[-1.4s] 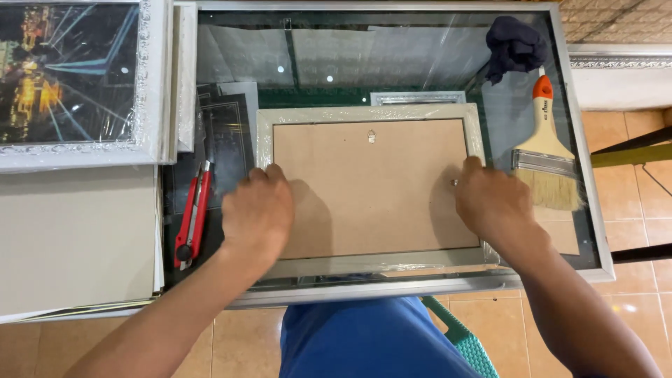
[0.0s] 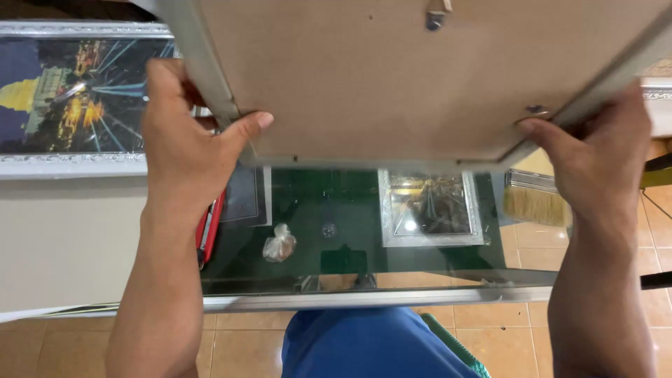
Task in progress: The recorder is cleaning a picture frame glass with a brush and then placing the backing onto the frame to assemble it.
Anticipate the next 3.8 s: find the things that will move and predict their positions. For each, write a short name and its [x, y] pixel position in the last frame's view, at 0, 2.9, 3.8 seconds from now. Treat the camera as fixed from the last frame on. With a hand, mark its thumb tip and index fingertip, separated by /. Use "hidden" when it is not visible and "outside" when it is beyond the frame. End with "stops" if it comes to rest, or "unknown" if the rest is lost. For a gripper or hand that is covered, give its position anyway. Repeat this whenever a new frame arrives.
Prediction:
plastic-wrapped picture frame with brown backing: [404, 58] [433, 322] [434, 188]
left hand: [271, 130]/[207, 93] [363, 113]/[341, 83] [361, 109]/[340, 85]
right hand: [516, 132]/[563, 97] outside/[468, 364] [449, 258]/[445, 284]

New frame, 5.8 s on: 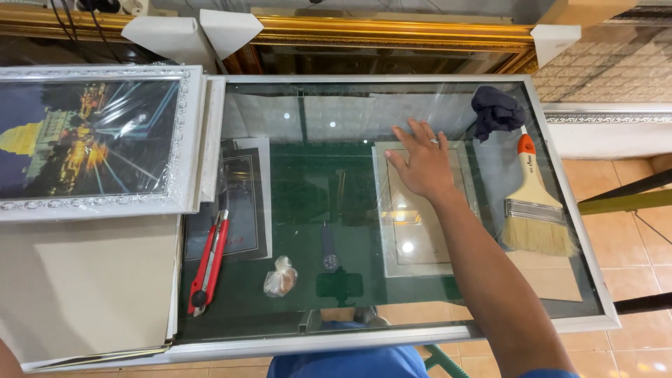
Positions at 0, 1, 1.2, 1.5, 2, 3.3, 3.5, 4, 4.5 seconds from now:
white picture frame with night building print: [82, 142] [88, 153] [89, 154] [259, 160] [381, 164] [364, 227] [365, 222] stops
red utility knife: [209, 262] [209, 262] [209, 262] [209, 262] [209, 262] [209, 262] [216, 240] [232, 245] [260, 204]
right hand: [388, 155]/[395, 132] [388, 152]/[396, 129] [391, 148]/[402, 124] [439, 135]/[390, 138] [546, 183]/[561, 193] [456, 205]/[461, 179] [448, 218]/[447, 200] [441, 219]/[443, 200] [441, 214]/[444, 191]

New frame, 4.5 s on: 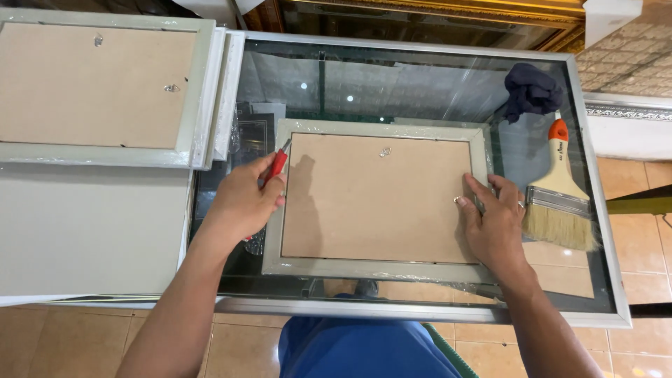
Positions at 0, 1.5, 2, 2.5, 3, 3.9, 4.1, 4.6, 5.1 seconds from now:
red utility knife: [273, 170] hidden [473, 135] [452, 131] [275, 130] [453, 236] [435, 239] [359, 252] [275, 242]
left hand: [281, 181]/[279, 160] [256, 250]/[256, 268] [430, 130]/[430, 144] [413, 128]/[408, 139] [236, 127]/[233, 139] [453, 223]/[451, 219] [452, 244]/[460, 240] [338, 230]/[327, 241] [276, 231]/[281, 209]
right hand: [459, 199]/[465, 176] [455, 199]/[464, 176] [448, 204]/[467, 175] [449, 204]/[467, 174] [460, 196]/[465, 176] [493, 191]/[478, 168] [489, 191]/[477, 168] [481, 192]/[475, 168] [465, 199]/[484, 174]

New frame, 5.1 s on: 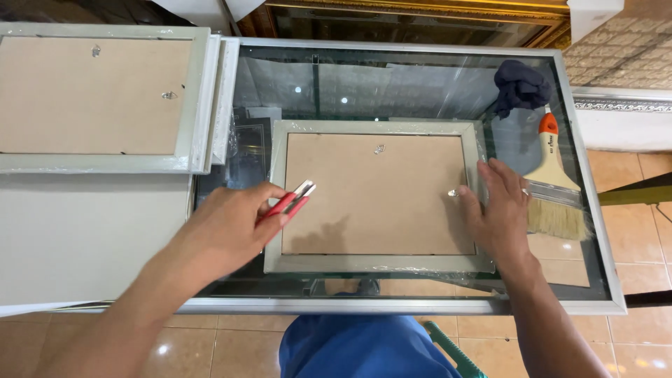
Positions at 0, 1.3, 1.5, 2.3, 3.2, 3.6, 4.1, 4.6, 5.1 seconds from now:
red utility knife: [284, 207] [277, 196] [267, 259] [403, 122] [362, 157] [432, 170] [381, 187] [322, 205] [222, 214]
left hand: [277, 223]/[280, 202] [247, 213]/[252, 228] [246, 270]/[243, 286] [443, 124]/[442, 138] [363, 159]/[362, 149] [445, 145]/[444, 141] [471, 238]/[466, 246] [370, 228]/[361, 240] [218, 229]/[225, 208]
right hand: [461, 189]/[478, 164] [444, 155]/[448, 131] [450, 153]/[452, 132] [488, 144]/[508, 114] [490, 142]/[503, 114] [492, 142]/[505, 113] [489, 141]/[504, 109] [482, 140]/[494, 111] [481, 143]/[493, 112]

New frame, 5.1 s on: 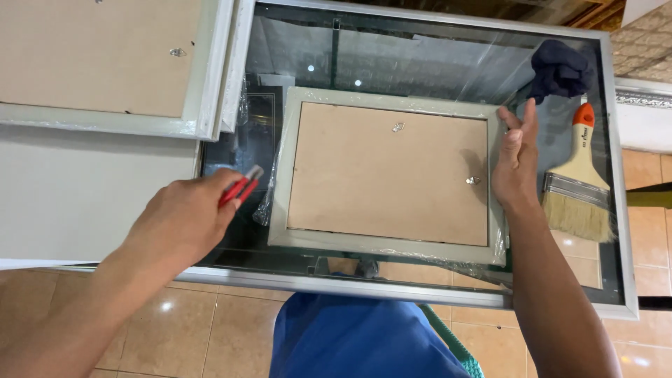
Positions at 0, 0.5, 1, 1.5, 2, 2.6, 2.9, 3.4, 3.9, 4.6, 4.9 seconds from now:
red utility knife: [235, 191] [226, 192] [226, 203] stops
left hand: [231, 206]/[239, 184] [240, 180]/[226, 162] [337, 121]/[340, 116] [336, 119]/[335, 118] [305, 159]/[298, 157] [298, 187]/[294, 189] [327, 240]/[327, 244] [334, 235]/[328, 244] [306, 175]/[295, 175] [322, 121]/[322, 119] [324, 111]/[330, 108]
right hand: [516, 134]/[533, 100] [492, 139]/[519, 107] [452, 129]/[454, 125] [456, 130]/[459, 128] [492, 184]/[502, 189] [503, 195]/[500, 197] [461, 257]/[464, 258] [460, 254]/[458, 259] [492, 192]/[505, 196] [476, 138]/[477, 131] [460, 124]/[461, 121]

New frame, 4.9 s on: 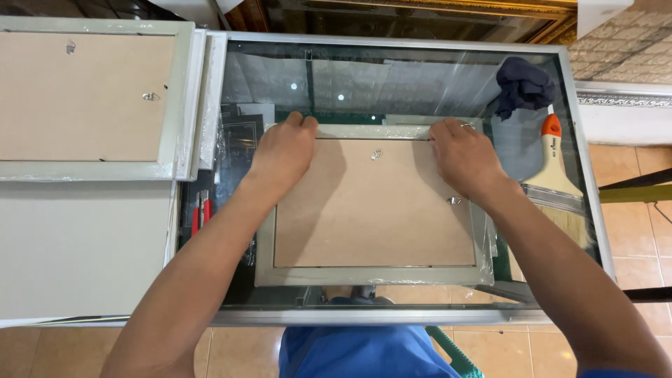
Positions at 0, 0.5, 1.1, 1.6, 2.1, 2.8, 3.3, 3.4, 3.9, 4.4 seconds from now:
brown backing board with metal hangers: [375, 202] [375, 202] [375, 202] [375, 202] [375, 202] [375, 202] [375, 202] [373, 212] [377, 208] [390, 26]
left hand: [301, 137]/[306, 133] [304, 142]/[306, 141] [269, 193]/[263, 197] [308, 210]/[307, 207] [277, 128]/[275, 123] [269, 121]/[274, 124] [270, 121]/[274, 123] [269, 121]/[273, 122] [274, 123]/[275, 122] [288, 141]/[283, 127]
right hand: [434, 140]/[435, 138] [433, 148]/[432, 149] [479, 208]/[484, 206] [426, 232]/[426, 231] [380, 160]/[384, 161] [362, 146]/[369, 151] [387, 157]/[387, 159] [390, 157]/[387, 157] [391, 156]/[388, 139] outside

